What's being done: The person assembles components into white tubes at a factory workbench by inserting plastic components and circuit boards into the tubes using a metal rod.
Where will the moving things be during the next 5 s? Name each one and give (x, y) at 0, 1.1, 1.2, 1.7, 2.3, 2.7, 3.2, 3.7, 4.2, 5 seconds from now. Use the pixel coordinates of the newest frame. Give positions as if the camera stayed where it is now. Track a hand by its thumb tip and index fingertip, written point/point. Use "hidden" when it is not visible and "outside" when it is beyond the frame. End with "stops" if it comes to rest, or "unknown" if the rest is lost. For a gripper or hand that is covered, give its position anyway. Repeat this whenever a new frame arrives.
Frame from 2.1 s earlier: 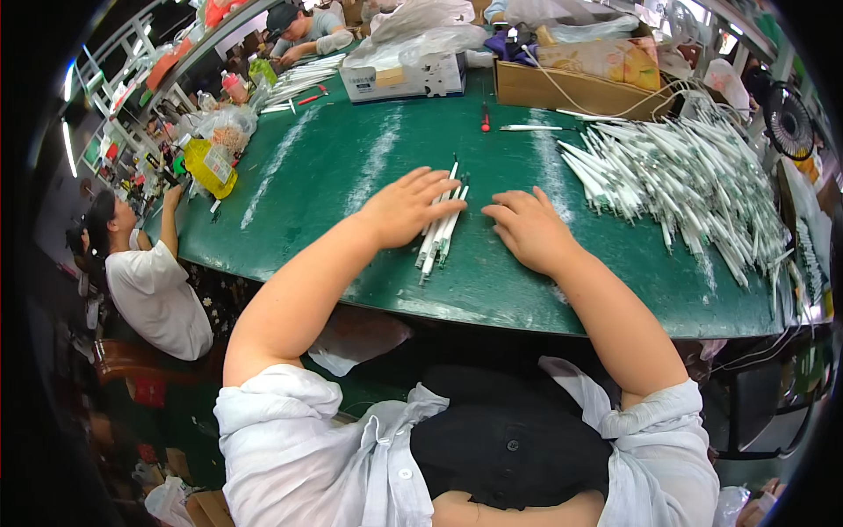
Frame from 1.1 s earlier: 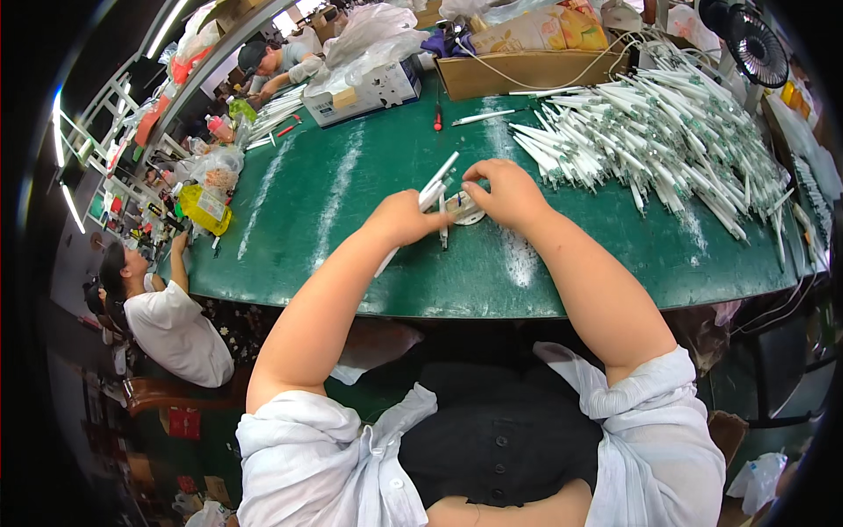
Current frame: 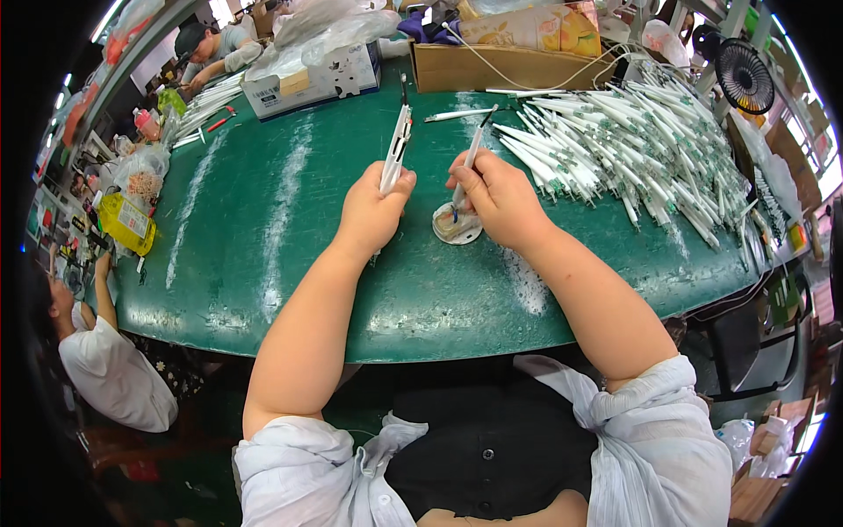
bunch of white tubes: (393, 165) (391, 171) (406, 178) (385, 160) (393, 160) (424, 168) (410, 157) (438, 169) (435, 174) (468, 163)
left hand: (410, 175)/(402, 178) (419, 179)/(416, 172) (425, 187)/(422, 178) (407, 171)/(406, 166) (408, 176)/(407, 166) (431, 192)/(437, 181) (409, 175)/(411, 164) (432, 192)/(435, 186) (404, 170)/(412, 164) (433, 194)/(441, 200)
right hand: (459, 169)/(456, 170) (459, 175)/(465, 150) (458, 192)/(453, 170) (455, 175)/(463, 178) (443, 184)/(449, 181) (437, 187)/(442, 179) (440, 179)/(454, 172) (451, 174)/(453, 166) (458, 196)/(458, 181) (454, 173)/(452, 170)

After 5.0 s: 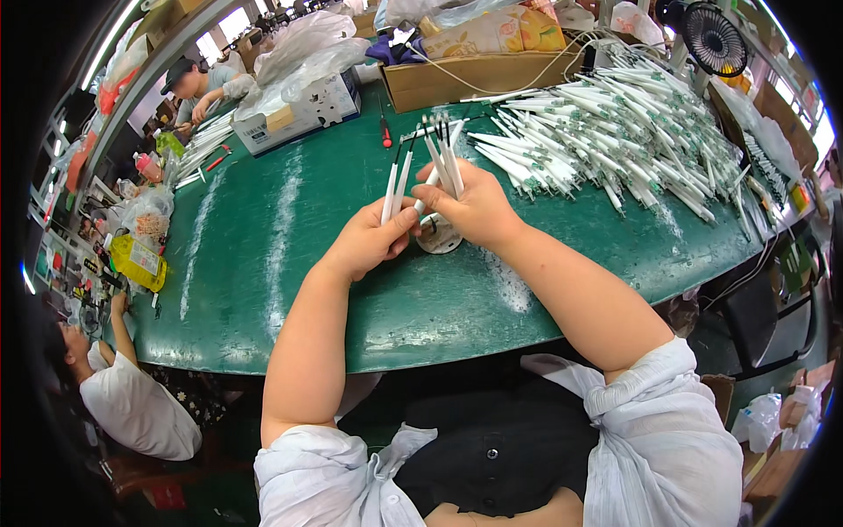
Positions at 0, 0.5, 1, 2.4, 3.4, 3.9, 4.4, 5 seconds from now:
bunch of white tubes: (435, 174) (431, 199) (458, 163) (440, 163) (318, 214) stops
white tube with circuit board: hidden hidden (400, 195) (303, 198) (337, 271) (364, 319) (419, 387) (420, 391)
metal rod with red and black handle: (385, 124) (385, 124) (385, 124) (385, 124) (375, 104) (584, 318) (568, 386) (570, 388)
left hand: (413, 208)/(423, 212) (391, 192)/(400, 184) (411, 211)/(421, 206) (306, 187)/(304, 158) (301, 211)/(309, 200) (373, 323)/(370, 301) (434, 392)/(421, 357) (439, 395)/(424, 359)
right hand: (428, 185)/(426, 182) (435, 208)/(428, 189) (433, 176)/(434, 168) (424, 188)/(423, 181) (391, 118)/(389, 115) (718, 290)/(661, 282) (686, 355)/(645, 359) (690, 354)/(646, 360)

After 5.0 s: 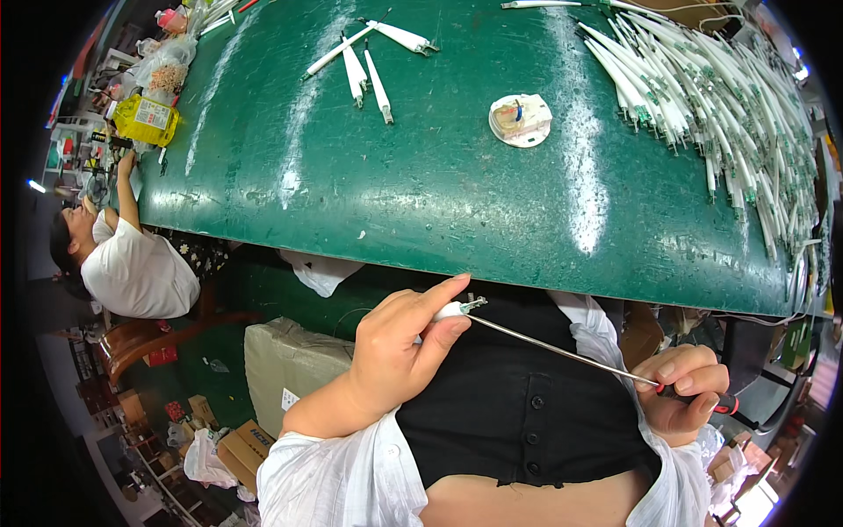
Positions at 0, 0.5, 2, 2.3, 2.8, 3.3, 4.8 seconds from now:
white tube with circuit board: (448, 312) (450, 332) (437, 352) (430, 335) (427, 302) (423, 273) (422, 294)
metal rod with red and black handle: (603, 368) (606, 381) (564, 379) (557, 372) (546, 348) (583, 261) (554, 335)
left hand: (467, 322)/(463, 276) (481, 346)/(471, 320) (435, 360)/(439, 344) (436, 343)/(434, 324) (433, 315)/(455, 288) (414, 285)/(455, 256) (426, 299)/(439, 268)
right hand: (717, 407)/(682, 383) (715, 407)/(683, 392) (619, 396)/(584, 374) (607, 393)/(574, 368) (580, 370)/(560, 346) (604, 332)/(564, 313) (598, 363)/(571, 328)

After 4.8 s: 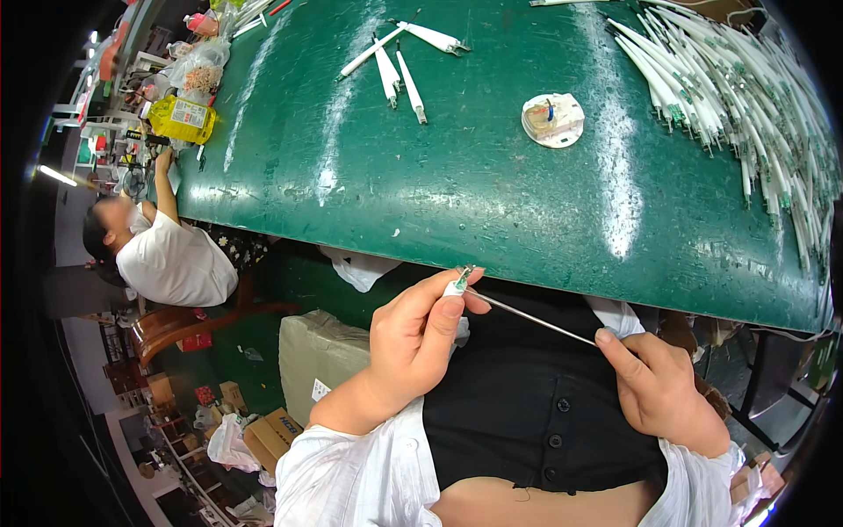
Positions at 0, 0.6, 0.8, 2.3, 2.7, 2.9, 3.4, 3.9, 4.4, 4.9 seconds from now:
white tube with circuit board: (453, 291) (462, 315) (459, 318) (450, 305) (447, 306) (447, 307) (450, 319) (453, 322) (463, 318) (443, 282)
metal rod with red and black handle: (584, 340) (587, 355) (575, 360) (570, 350) (567, 352) (569, 354) (573, 360) (562, 357) (541, 332) (581, 211)
left hand: (457, 297)/(471, 267) (469, 318)/(471, 302) (469, 326)/(474, 305) (440, 310)/(466, 285) (440, 311)/(460, 288) (443, 314)/(461, 290) (459, 321)/(458, 301) (455, 332)/(478, 314) (434, 294)/(500, 285) (434, 292)/(455, 254)
right hand: (625, 371)/(600, 334) (628, 384)/(598, 349) (609, 382)/(586, 354) (606, 372)/(585, 340) (608, 376)/(581, 343) (609, 378)/(581, 344) (613, 387)/(583, 352) (594, 375)/(569, 346) (573, 353)/(542, 336) (623, 245)/(612, 205)

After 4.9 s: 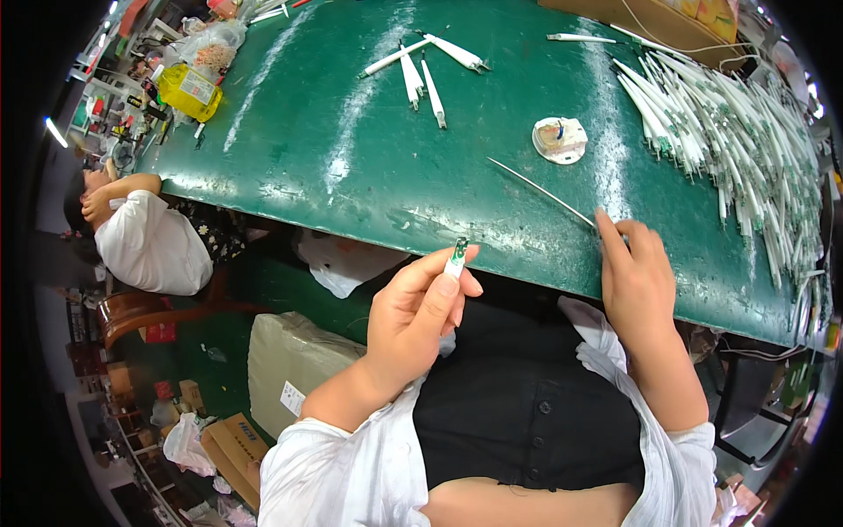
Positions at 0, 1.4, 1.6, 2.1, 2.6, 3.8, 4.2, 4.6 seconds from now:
white tube with circuit board: (453, 270) (519, 371) (512, 372) (500, 367) (496, 366) (495, 367) (494, 382) (500, 390)
metal rod with red and black handle: (580, 216) (586, 166) stops
left hand: (446, 278)/(465, 246) (515, 379)/(530, 338) (511, 377)/(525, 344) (493, 380)/(508, 341) (496, 374)/(502, 339) (495, 374)/(500, 342) (496, 387)/(502, 360) (502, 394)/(509, 371)
right hand: (610, 253)/(603, 216) (536, 378)/(550, 370) (530, 382)/(541, 371) (517, 375)/(536, 368) (513, 382)/(532, 382) (516, 379)/(531, 376) (512, 392)/(530, 387) (513, 407)/(532, 407)

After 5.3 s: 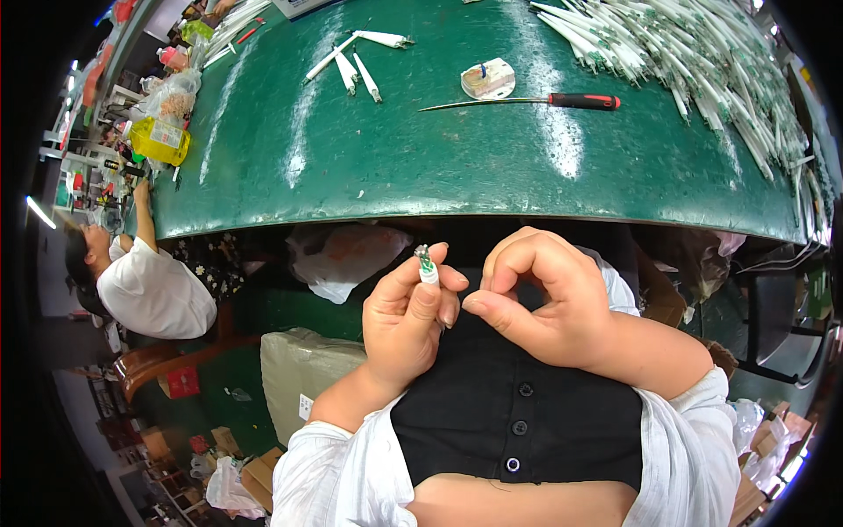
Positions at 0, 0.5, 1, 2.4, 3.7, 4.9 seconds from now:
white tube with circuit board: (428, 274) (444, 286) (459, 300) (378, 207) (497, 31) (233, 135)
round white test fixture: (487, 80) (487, 80) (487, 80) (487, 80) (485, 80) (457, 113)
left hand: (427, 290)/(431, 242) (448, 303)/(444, 261) (471, 309)/(461, 279) (338, 175)/(376, 156) (484, 101)/(472, 74) (237, 150)/(233, 152)
right hand: (469, 304)/(494, 288) (460, 299)/(467, 283) (475, 311)/(484, 295) (447, 276)/(414, 283) (480, 33)/(496, 24) (468, 81)/(462, 59)

